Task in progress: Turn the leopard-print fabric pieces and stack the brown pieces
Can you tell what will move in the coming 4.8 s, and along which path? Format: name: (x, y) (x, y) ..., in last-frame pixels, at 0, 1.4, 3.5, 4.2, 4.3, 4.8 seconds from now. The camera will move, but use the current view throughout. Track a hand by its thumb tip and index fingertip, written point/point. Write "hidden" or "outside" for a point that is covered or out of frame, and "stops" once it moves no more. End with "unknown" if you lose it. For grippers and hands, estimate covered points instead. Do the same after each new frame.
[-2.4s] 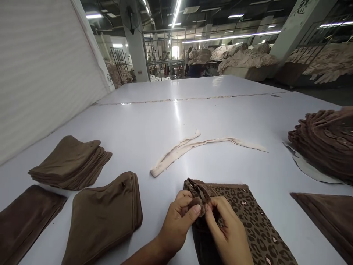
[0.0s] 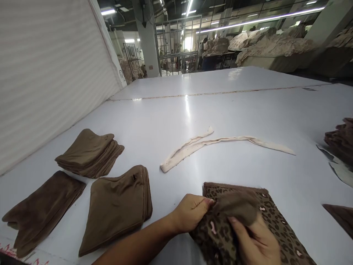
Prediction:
brown fabric piece with leopard-print reverse: (226, 222) (230, 205) (238, 219) (242, 212) (245, 212) (241, 218)
left hand: (213, 199)/(209, 221) (216, 214)/(206, 211) (214, 218)/(201, 231) (218, 228)/(219, 231) (217, 223)/(216, 226) (210, 204)/(210, 205)
right hand: (230, 213)/(223, 206) (217, 197)/(218, 191) unknown

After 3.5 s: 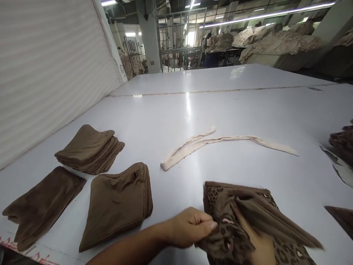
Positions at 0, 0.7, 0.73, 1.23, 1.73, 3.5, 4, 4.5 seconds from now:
brown fabric piece with leopard-print reverse: (243, 221) (247, 213) (250, 213) (245, 219) (246, 219) (244, 209) (239, 214) (205, 205)
left hand: (218, 219)/(204, 232) (222, 229)/(222, 232) (220, 224)/(220, 226) (214, 204)/(213, 206) (209, 205)/(204, 200) (221, 235)/(223, 238) (213, 196)/(209, 201) (197, 189)/(193, 197)

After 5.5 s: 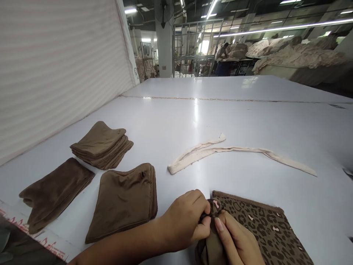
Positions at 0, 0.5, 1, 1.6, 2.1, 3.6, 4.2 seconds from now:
brown fabric piece with leopard-print reverse: (211, 237) (209, 242) (214, 250) (209, 229) (202, 232) (225, 242) (213, 241)
left hand: (204, 218)/(209, 217) (202, 214)/(206, 216) (212, 230)/(213, 230) (219, 209)/(209, 192) (209, 228)/(200, 220) (237, 228)/(228, 215) (237, 213)/(224, 218)

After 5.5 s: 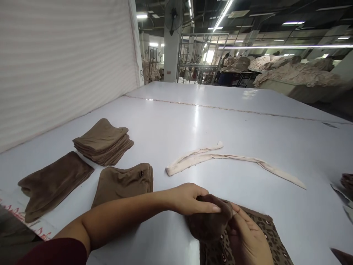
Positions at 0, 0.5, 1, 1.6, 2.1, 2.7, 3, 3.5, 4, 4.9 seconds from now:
brown fabric piece with leopard-print reverse: (208, 219) (199, 209) (213, 203) (213, 202) (209, 207) (232, 218) (228, 213) (213, 221) (219, 210) (213, 212)
left hand: (221, 201)/(211, 204) (235, 200)/(208, 194) (230, 181)/(221, 189) (235, 189)/(237, 187) (227, 188)/(234, 195) (219, 218)/(221, 208) (226, 206)/(223, 207) (235, 190)/(221, 197) (232, 184)/(219, 192) (208, 188)/(198, 195)
right hand: (225, 208)/(220, 202) (219, 232)/(221, 245) (266, 235)/(229, 205) (255, 233)/(224, 200) (222, 214)/(217, 191) (246, 206)/(240, 208) (232, 212)/(231, 209) (205, 225)/(227, 258) (202, 213)/(219, 239) (221, 222)/(232, 238)

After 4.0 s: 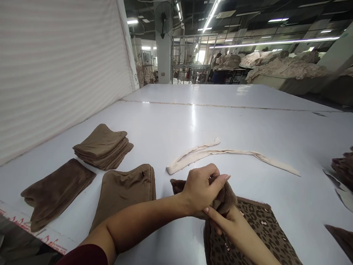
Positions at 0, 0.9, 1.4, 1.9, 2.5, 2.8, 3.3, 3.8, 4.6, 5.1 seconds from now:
brown fabric piece with leopard-print reverse: (218, 200) (213, 203) (220, 201) (192, 186) (218, 200) (217, 220) (211, 213) (209, 221) (217, 210) (214, 215)
left hand: (227, 175)/(216, 184) (206, 182)/(198, 190) (216, 204)/(206, 203) (207, 169)/(200, 177) (219, 229)/(207, 232) (224, 210)/(214, 208) (211, 182)/(211, 202) (218, 199)/(219, 198) (226, 213)/(221, 200) (226, 196)/(225, 190)
right hand: (203, 205)/(221, 228) (219, 211)/(232, 225) (211, 209)/(239, 233) (252, 207)/(248, 199) (238, 186)/(233, 189) (233, 190)/(228, 195) (231, 200)/(227, 198) (223, 202)/(216, 204) (228, 200)/(227, 204) (238, 190)/(239, 197)

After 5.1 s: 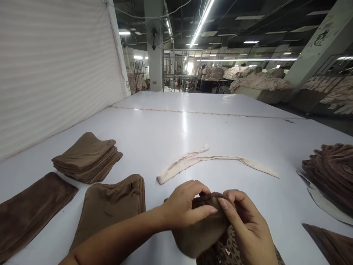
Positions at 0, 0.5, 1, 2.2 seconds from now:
brown fabric piece with leopard-print reverse: (201, 227) (223, 216) (213, 174) (190, 197)
left hand: (212, 205)/(211, 199) (212, 187)/(204, 188) (198, 154)/(197, 154) (194, 176)/(193, 186)
right hand: (222, 199)/(224, 205) (252, 172)/(252, 185) unknown

